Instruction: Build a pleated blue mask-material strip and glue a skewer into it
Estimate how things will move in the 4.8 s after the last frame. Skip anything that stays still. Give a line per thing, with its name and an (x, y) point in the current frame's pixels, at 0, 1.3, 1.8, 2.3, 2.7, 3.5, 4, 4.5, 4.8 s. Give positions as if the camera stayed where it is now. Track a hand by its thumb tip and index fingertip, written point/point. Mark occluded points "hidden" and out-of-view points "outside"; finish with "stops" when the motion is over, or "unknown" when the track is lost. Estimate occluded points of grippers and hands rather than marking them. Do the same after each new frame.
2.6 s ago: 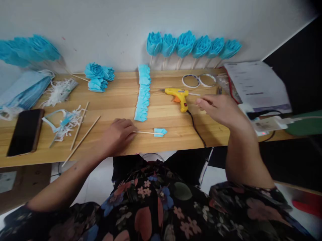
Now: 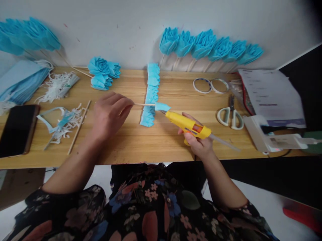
yellow hot glue gun: (189, 126) (193, 123) (182, 133) (175, 137) (181, 140) (169, 134) (171, 135) (175, 135) (174, 135)
wooden skewer with blue tip: (141, 104) (140, 103) (132, 92) (143, 110) (149, 110) stops
left hand: (131, 103)/(132, 108) (129, 102)/(130, 107) (123, 100)/(125, 97) (139, 116)/(144, 107) (144, 118)/(150, 110) (142, 117)/(148, 107) stops
right hand: (183, 133)/(179, 115) (185, 129)/(180, 122) (177, 138)/(171, 139) (171, 143)/(168, 146) (175, 145)/(172, 147) (164, 140)/(160, 138) (166, 140)/(163, 142) (170, 140)/(170, 145) (171, 141)/(166, 134)

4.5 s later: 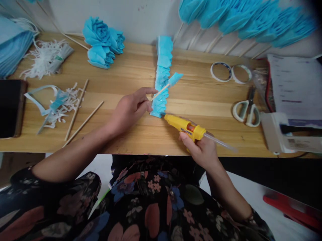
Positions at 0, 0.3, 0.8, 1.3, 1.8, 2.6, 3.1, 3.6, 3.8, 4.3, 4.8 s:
yellow hot glue gun: (186, 128) (185, 128) (240, 107) (228, 93) stops
wooden skewer with blue tip: (155, 96) (156, 96) (154, 94) (149, 79) (135, 68) (130, 111) (136, 116) (136, 122) (136, 121) (136, 119) (137, 117)
left hand: (148, 104)/(156, 92) (147, 104)/(156, 93) (147, 101)/(154, 92) (141, 91)/(146, 81) (131, 81)/(133, 67) (120, 115)/(124, 115) (127, 118)/(133, 118) (126, 122)/(132, 123) (126, 122)/(133, 123) (126, 119)/(134, 120) (126, 117)/(135, 118)
right hand: (180, 133)/(178, 138) (180, 134)/(175, 126) (243, 100)/(230, 111) (246, 92)/(230, 97) (188, 102)/(181, 97) (175, 105)/(167, 106) (187, 104)/(178, 103) (179, 123)/(175, 123) (177, 124)/(172, 124) (175, 123)/(170, 126) (174, 122)/(167, 123)

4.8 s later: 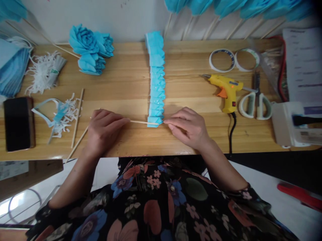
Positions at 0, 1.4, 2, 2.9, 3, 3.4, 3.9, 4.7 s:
left hand: (123, 122)/(131, 122) (125, 119)/(132, 120) (131, 120)/(138, 118) (146, 117)/(151, 119) (147, 118)/(152, 120) (150, 119)/(151, 121) (147, 118)/(152, 120) (143, 114)/(149, 115)
right hand: (169, 124)/(162, 125) (164, 128)/(156, 123) (161, 129)/(155, 122) (161, 128)/(155, 121) (161, 128)/(155, 121) (166, 126)/(159, 122) (162, 126)/(158, 122) (159, 128)/(155, 121)

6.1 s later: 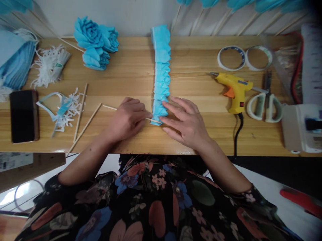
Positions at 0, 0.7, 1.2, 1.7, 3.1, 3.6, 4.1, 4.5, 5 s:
right hand: (164, 127)/(158, 122) (168, 124)/(162, 121) (167, 126)/(162, 123) (163, 126)/(159, 121) (160, 127)/(156, 118) (162, 126)/(159, 121) (163, 126)/(160, 122) (172, 125)/(167, 124) (165, 126)/(161, 123)

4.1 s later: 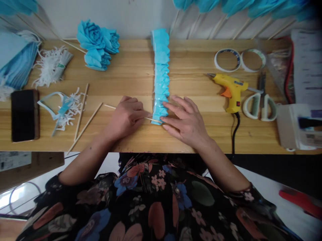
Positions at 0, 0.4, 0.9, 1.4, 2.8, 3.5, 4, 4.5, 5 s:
yellow hot glue gun: (231, 88) (231, 88) (231, 88) (231, 88) (231, 88) (231, 88) (226, 85) (246, 99) (246, 66)
left hand: (144, 114)/(150, 118) (144, 114)/(151, 116) (147, 116)/(152, 119) (147, 115)/(152, 118) (147, 116)/(153, 117) (146, 114)/(153, 115) (141, 109)/(149, 110) stops
right hand: (162, 125)/(160, 121) (171, 123)/(166, 123) (164, 125)/(161, 123) (166, 124)/(162, 121) (165, 126)/(161, 121) (246, 103)/(238, 101) (230, 97)/(226, 98) (238, 109)/(227, 104) (238, 73)/(231, 68)

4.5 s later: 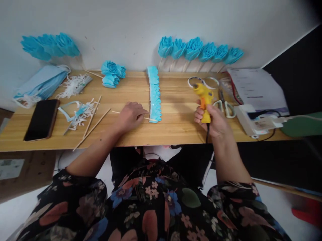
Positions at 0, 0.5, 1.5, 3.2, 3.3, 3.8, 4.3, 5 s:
yellow hot glue gun: (204, 97) (200, 82) (184, 80) (175, 88) stops
left hand: (142, 114)/(147, 116) (142, 113)/(146, 116) (148, 110)/(153, 112) (141, 100)/(144, 100) (141, 100)/(143, 100) (143, 101)/(145, 102) (143, 103)/(146, 104) (144, 104)/(146, 105)
right hand: (203, 104)/(197, 103) (198, 86)/(194, 84) (184, 74)/(178, 83) (172, 81)/(171, 91) (171, 81)/(170, 89) (173, 82)/(171, 92) stops

